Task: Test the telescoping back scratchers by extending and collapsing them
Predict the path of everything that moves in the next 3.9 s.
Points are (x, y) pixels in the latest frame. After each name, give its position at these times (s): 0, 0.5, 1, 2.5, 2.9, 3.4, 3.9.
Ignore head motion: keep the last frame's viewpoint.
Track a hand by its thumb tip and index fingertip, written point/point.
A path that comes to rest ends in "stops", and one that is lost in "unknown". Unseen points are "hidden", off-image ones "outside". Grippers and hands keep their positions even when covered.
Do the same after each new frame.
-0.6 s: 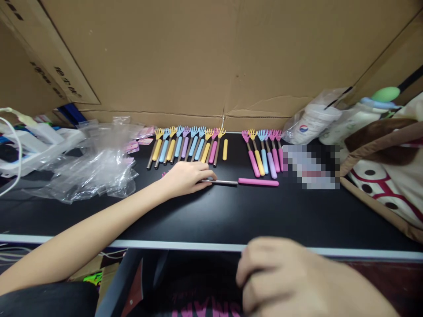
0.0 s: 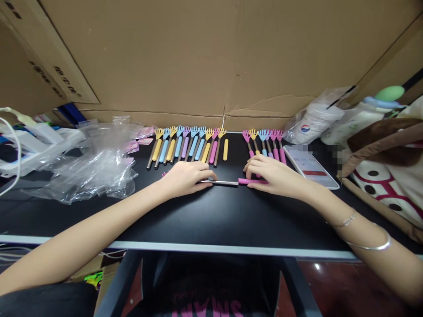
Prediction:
pink-clawed back scratcher with metal shaft: (204, 181) (204, 179) (203, 171) (203, 174) stops
pink handle sleeve: (258, 182) (264, 163) (264, 169) (258, 180) stops
left hand: (211, 183)/(213, 180) (211, 179)/(212, 177) (210, 172)/(214, 169) (213, 177)/(215, 172) (214, 178)/(216, 174) (214, 175)/(217, 170) (215, 179)/(218, 174)
right hand: (247, 184)/(250, 181) (255, 166)/(253, 166) (254, 169)/(254, 171) (250, 180)/(255, 182) (250, 180)/(255, 181) (246, 180)/(256, 183) (250, 179)/(257, 182)

